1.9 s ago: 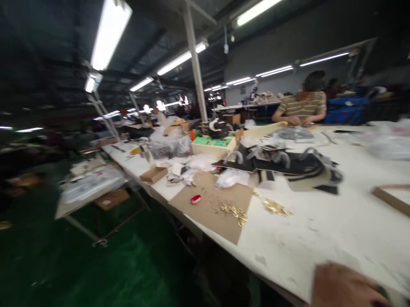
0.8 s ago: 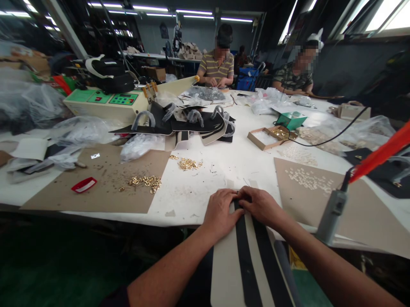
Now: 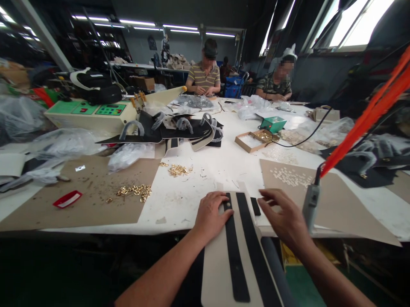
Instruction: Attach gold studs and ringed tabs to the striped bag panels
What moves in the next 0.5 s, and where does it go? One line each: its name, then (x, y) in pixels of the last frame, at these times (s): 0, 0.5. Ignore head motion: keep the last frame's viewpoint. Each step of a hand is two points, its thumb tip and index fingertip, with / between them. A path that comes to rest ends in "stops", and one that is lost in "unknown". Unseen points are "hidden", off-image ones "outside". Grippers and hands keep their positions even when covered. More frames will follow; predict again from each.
right hand: (261, 201)/(259, 194) (292, 205)/(295, 207)

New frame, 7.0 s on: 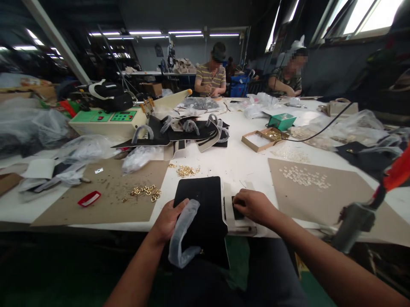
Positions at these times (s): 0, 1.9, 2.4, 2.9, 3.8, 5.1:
beige and black striped bag panel: (202, 222) (199, 223) (211, 252) (233, 277) (246, 264) (244, 241)
left hand: (192, 199)/(193, 201) (185, 210)/(193, 202) (195, 233)/(198, 221) outside/(231, 282) (237, 228)/(238, 221) (231, 198)/(234, 198)
right hand: (238, 204)/(235, 206) (234, 212)/(232, 212) (253, 221)/(246, 211) (239, 305)/(227, 267) (243, 226)/(239, 224) (242, 200)/(242, 202)

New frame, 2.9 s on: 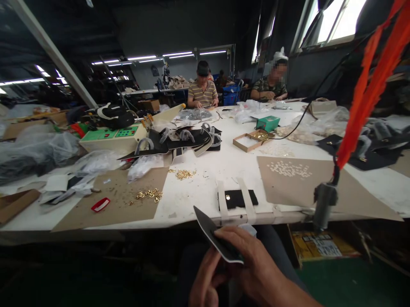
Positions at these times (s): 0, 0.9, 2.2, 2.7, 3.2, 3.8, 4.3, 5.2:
beige and black striped bag panel: (219, 243) (234, 240) (235, 226) (235, 224) (234, 209) (232, 209) (234, 206) (235, 233)
left hand: (208, 286)/(221, 252) (227, 213)/(228, 209) (223, 192)/(226, 192) (227, 198)/(227, 189) (226, 196)/(225, 190) (225, 201)/(225, 192) (229, 208)/(225, 196) (230, 203)/(226, 193)
right hand: (222, 259)/(213, 234) (232, 211)/(230, 211) (233, 193)/(234, 195) (232, 194)/(233, 195) (276, 173)/(275, 170) (270, 173)/(269, 176) (267, 175)/(271, 178) (228, 194)/(228, 197)

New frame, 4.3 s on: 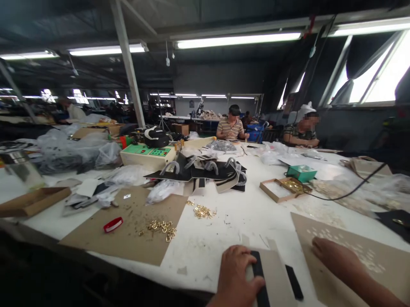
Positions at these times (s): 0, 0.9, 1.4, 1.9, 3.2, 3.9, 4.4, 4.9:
beige and black striped bag panel: (269, 283) outside outside outside outside outside outside outside
grey electric screwdriver with orange strap: outside outside outside hidden (279, 225) (270, 224) (272, 222) (357, 299)
left hand: (261, 283)/(256, 261) (264, 276)/(259, 257) (262, 274)/(260, 258) (265, 278)/(260, 260) (267, 278)/(261, 259) (265, 269)/(261, 257) (266, 274)/(262, 258) (253, 275)/(258, 264)
right hand: (313, 244)/(319, 252) (261, 260)/(260, 265) outside/(369, 295) unknown

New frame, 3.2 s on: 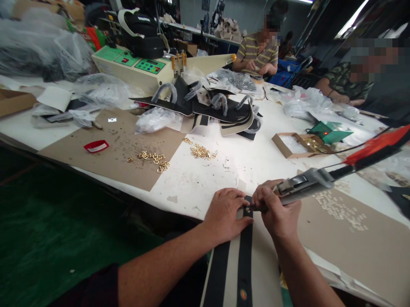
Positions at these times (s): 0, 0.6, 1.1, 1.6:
beige and black striped bag panel: (242, 264) (245, 257) (245, 260) (250, 269)
grey electric screwdriver with orange strap: (301, 186) (288, 185) (288, 180) (341, 255)
left hand: (252, 221)/(251, 207) (253, 215)/(253, 205) (252, 218)/(253, 206) (240, 218)/(248, 210)
right hand: (262, 187)/(266, 198) (250, 195)/(257, 196) (256, 191)/(261, 195) (327, 250)/(321, 247)

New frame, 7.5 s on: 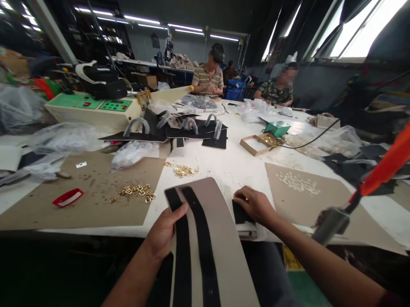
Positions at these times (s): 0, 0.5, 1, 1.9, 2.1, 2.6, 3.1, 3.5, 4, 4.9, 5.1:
right hand: (237, 199)/(236, 200) (240, 209)/(237, 209) stops

